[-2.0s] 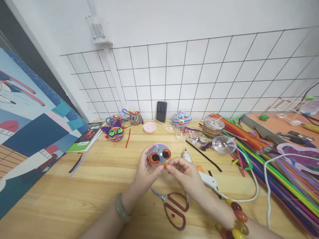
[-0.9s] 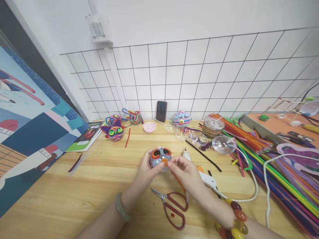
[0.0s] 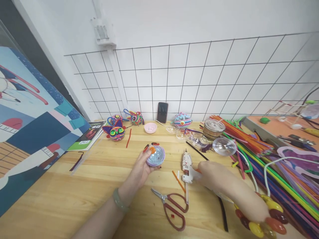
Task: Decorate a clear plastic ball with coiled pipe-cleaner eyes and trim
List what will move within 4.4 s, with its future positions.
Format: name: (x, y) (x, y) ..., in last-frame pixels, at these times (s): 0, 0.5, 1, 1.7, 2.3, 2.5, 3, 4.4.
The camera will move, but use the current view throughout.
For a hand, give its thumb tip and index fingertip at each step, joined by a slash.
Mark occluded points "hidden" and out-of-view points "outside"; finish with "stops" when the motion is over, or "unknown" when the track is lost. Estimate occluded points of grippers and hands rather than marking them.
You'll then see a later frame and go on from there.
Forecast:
clear plastic ball with pipe-cleaner eyes: (156, 156) (153, 152) (163, 159) (168, 165) (169, 164) (168, 165) (168, 165) (155, 152)
orange pipe-cleaner coil: (153, 150) (157, 156) (166, 169) (174, 175) (174, 175) (174, 175) (175, 176) (167, 184)
left hand: (151, 151)/(154, 147) (156, 155)/(149, 146) (165, 169)/(158, 150) (172, 179)/(165, 155) (172, 179)/(164, 155) (172, 180)/(164, 155) (171, 177)/(165, 155) (158, 158)/(151, 145)
right hand: (201, 175)/(201, 179) (203, 174)/(196, 168) (178, 177)/(179, 154) (176, 176)/(176, 158) (177, 175)/(179, 157) (177, 176)/(180, 157) (177, 176)/(179, 157) (173, 183)/(172, 190)

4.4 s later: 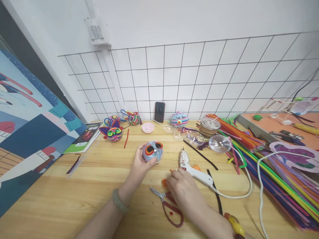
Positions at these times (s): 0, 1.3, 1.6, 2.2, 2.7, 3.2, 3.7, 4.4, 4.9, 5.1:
white hot glue gun: (189, 169) (186, 169) (190, 156) (178, 172) (179, 171) stops
left hand: (156, 158)/(148, 145) (150, 153)/(146, 144) (152, 156)/(145, 143) stops
right hand: (171, 182)/(170, 188) (198, 172)/(192, 166) (191, 164)/(188, 160) (180, 180)/(176, 179) stops

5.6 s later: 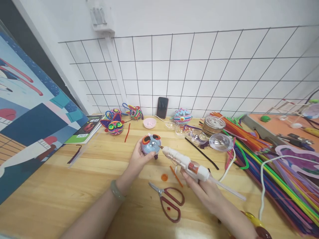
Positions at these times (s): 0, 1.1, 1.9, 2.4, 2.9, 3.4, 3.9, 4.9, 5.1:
clear plastic ball with pipe-cleaner eyes: (151, 145) (149, 143) (158, 151) (162, 156) (163, 157) stops
orange pipe-cleaner coil: (164, 177) (164, 178) (171, 159) (173, 159) (170, 161) (169, 161) (169, 162) (169, 165) (170, 165)
white hot glue gun: (186, 163) (188, 154) stops
left hand: (155, 152)/(148, 138) (153, 151)/(146, 137) (162, 159)/(156, 143) (168, 166)/(161, 149) (167, 164)/(161, 149) (167, 163)/(161, 150) (166, 163)/(162, 151) (167, 166)/(163, 150) (168, 167)/(163, 150)
right hand: (184, 175)/(181, 174) (166, 178)/(169, 183) (175, 164)/(173, 165) (179, 170)/(172, 166) (178, 171)/(169, 167) (176, 172)/(168, 168) (175, 167)/(171, 159) (175, 169)/(169, 163) (176, 169)/(169, 163)

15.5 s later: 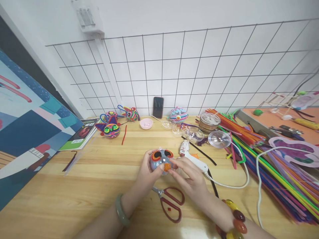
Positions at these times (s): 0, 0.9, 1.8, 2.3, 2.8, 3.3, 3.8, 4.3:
left hand: (165, 164)/(159, 152) (165, 163)/(160, 153) (163, 162)/(160, 152) (164, 163)/(161, 153) (165, 163)/(162, 153) (166, 163)/(161, 153) (164, 162)/(161, 151) (157, 159)/(160, 150)

